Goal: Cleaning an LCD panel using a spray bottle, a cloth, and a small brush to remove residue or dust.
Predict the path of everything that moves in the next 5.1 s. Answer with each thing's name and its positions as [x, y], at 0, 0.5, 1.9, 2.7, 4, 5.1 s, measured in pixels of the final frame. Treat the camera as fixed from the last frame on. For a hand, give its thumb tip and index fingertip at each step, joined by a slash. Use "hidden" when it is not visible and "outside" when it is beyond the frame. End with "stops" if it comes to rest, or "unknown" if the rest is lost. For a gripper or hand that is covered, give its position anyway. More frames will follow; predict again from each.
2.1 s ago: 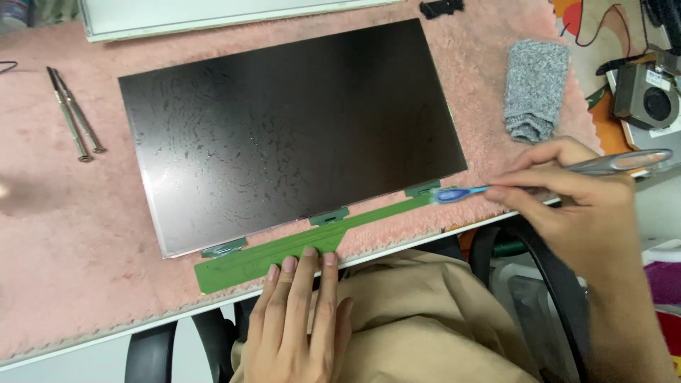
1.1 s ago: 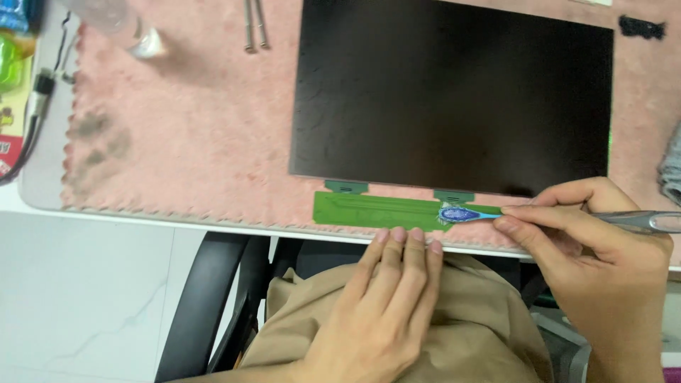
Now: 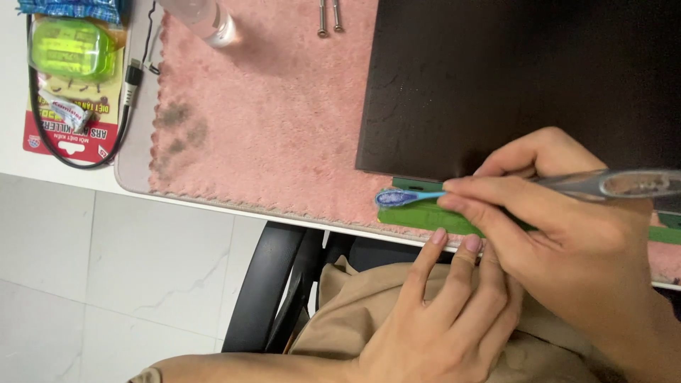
blue and grey toothbrush: [537, 188] [573, 192] outside outside outside outside
green circuit board strip of the LCD panel: [511, 220] [511, 220] [511, 220] [511, 220] [535, 228] [550, 185]
left hand: [496, 296]/[514, 268] [504, 307]/[527, 259] [511, 326]/[529, 267] [530, 323]/[524, 254] [506, 234]/[534, 204] [497, 183]/[506, 131]
right hand: [445, 185]/[453, 187] [495, 182]/[486, 196] [622, 234]/[623, 236] outside outside [624, 222]/[632, 188]

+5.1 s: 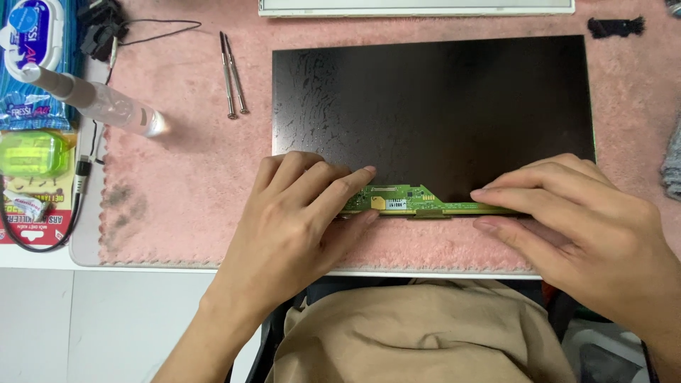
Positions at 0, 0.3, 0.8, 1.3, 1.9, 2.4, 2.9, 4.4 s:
grey cloth: [674, 160] [674, 160] [674, 160] outside outside [595, 245] [569, 246] [349, 246]
green circuit board strip of the LCD panel: [426, 203] [423, 205] [425, 209] [425, 210] [429, 237] stops
left hand: [375, 209]/[371, 169] [380, 222]/[375, 166] [385, 233]/[366, 191] [388, 229]/[362, 197] [437, 302]/[442, 277] [422, 304]/[425, 275] [376, 297]/[373, 274] [319, 315]/[336, 280]
right hand: [482, 224]/[477, 198] [539, 215]/[541, 184] outside outside outside [636, 260]/[586, 223] [605, 252]/[569, 228] [357, 235]/[336, 233]

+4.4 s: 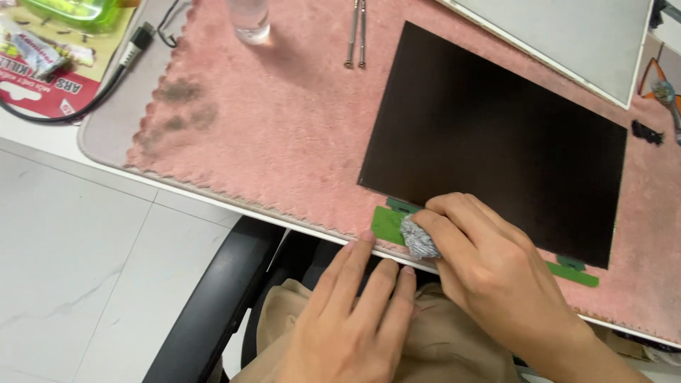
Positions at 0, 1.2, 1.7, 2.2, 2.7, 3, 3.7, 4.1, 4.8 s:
grey cloth: [420, 237] [453, 257] [354, 227] [525, 133] [402, 156] [462, 33] [409, 36] [411, 45] [426, 63]
left hand: [399, 298]/[410, 267] [426, 305]/[406, 263] [442, 343]/[407, 367] [402, 258]/[390, 255] [381, 224]/[371, 194] [374, 217]/[365, 189] [377, 219]/[368, 190] [376, 215]/[368, 185] [382, 58]/[379, 35]
right hand: [441, 229]/[421, 220] [454, 264]/[461, 237] [375, 238]/[357, 224] [504, 111]/[481, 97] [396, 166]/[383, 140] [438, 47]/[434, 24] [438, 29]/[403, 12] [439, 40]/[404, 23] [451, 64]/[414, 47]

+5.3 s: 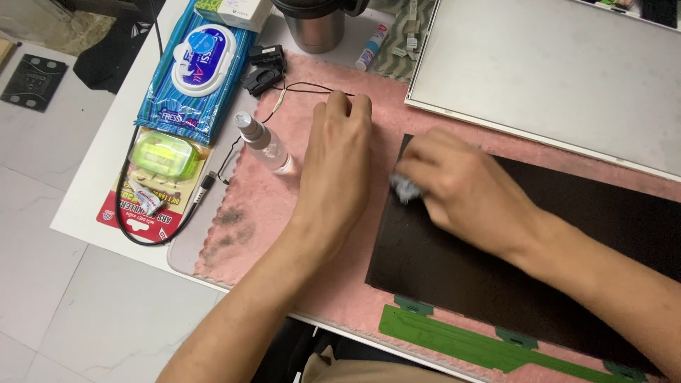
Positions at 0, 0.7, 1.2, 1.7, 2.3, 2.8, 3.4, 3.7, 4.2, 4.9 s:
grey cloth: [406, 187] [398, 219] [407, 242] [438, 226] [378, 253] [391, 285] [400, 270] [418, 267] [420, 283] [425, 233]
left hand: [338, 144]/[362, 127] [330, 235]/[330, 225] [328, 236]/[326, 232] [328, 236]/[326, 232] [326, 237]/[323, 233] [331, 235]/[327, 232] [335, 235]/[330, 229] [336, 235]/[334, 230] stops
right hand: [440, 178]/[405, 168] [411, 205]/[388, 205] [405, 226]/[390, 223] [454, 218]/[411, 212] [393, 258]/[374, 239] [404, 292]/[385, 275] [419, 282]/[398, 263] [442, 274]/[419, 263] [440, 272]/[418, 272] [448, 220]/[426, 224]

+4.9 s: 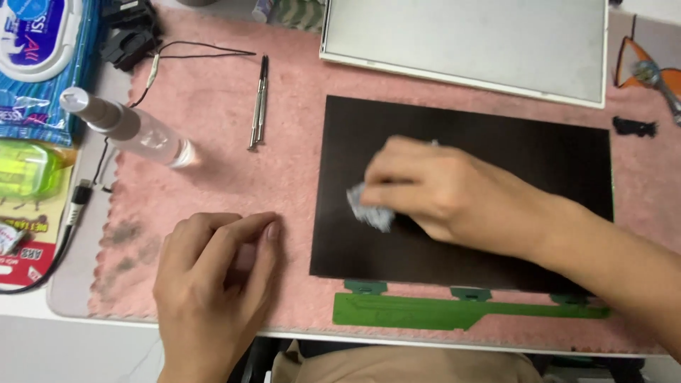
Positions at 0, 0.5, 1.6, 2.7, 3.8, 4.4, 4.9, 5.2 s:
grey cloth: [371, 206] [410, 156] [440, 188] [435, 196] [480, 247] [521, 163] [551, 140] [541, 180]
left hand: [270, 226]/[270, 219] [274, 229]/[271, 219] [276, 227]/[277, 218] [282, 227]/[282, 221] [266, 219]/[267, 214] [261, 224]/[263, 219] [255, 230]/[256, 221] [274, 220]/[277, 218]
right hand: [393, 187]/[370, 196] [426, 150]/[393, 148] [465, 178]/[426, 177] [451, 212]/[425, 193] [500, 245]/[481, 249] [527, 172]/[509, 162] [559, 157]/[540, 142] [561, 189]/[540, 169]

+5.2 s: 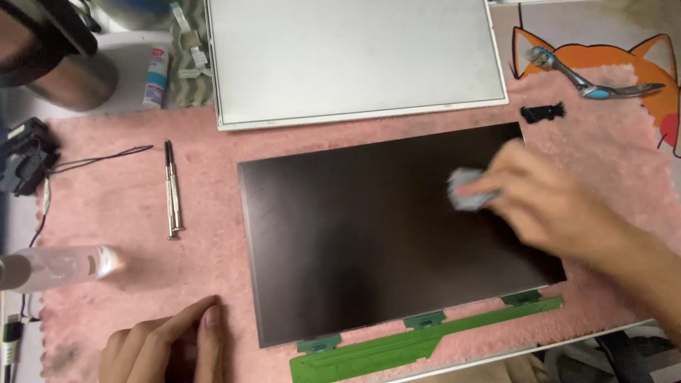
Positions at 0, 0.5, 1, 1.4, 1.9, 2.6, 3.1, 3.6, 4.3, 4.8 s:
grey cloth: [469, 189] [526, 222] [536, 273] [370, 286] [253, 316] [352, 293] [441, 267] [519, 252] [519, 226] [227, 263]
left hand: [213, 304]/[215, 302] [206, 307]/[205, 298] [201, 304]/[206, 298] [207, 327]/[210, 320] [203, 337]/[204, 329] [213, 327]/[216, 323] [216, 324]/[218, 320] [210, 325]/[212, 322] [214, 342]/[212, 337] [206, 336]/[203, 328]
right hand: [490, 192]/[464, 180] [542, 234]/[509, 221] [565, 267]/[525, 283] [414, 257]/[353, 265] [289, 376]/[241, 360] [395, 347]/[346, 343] [486, 318]/[436, 311] [561, 297]/[513, 293] [574, 207]/[502, 252] [251, 258]/[221, 288]

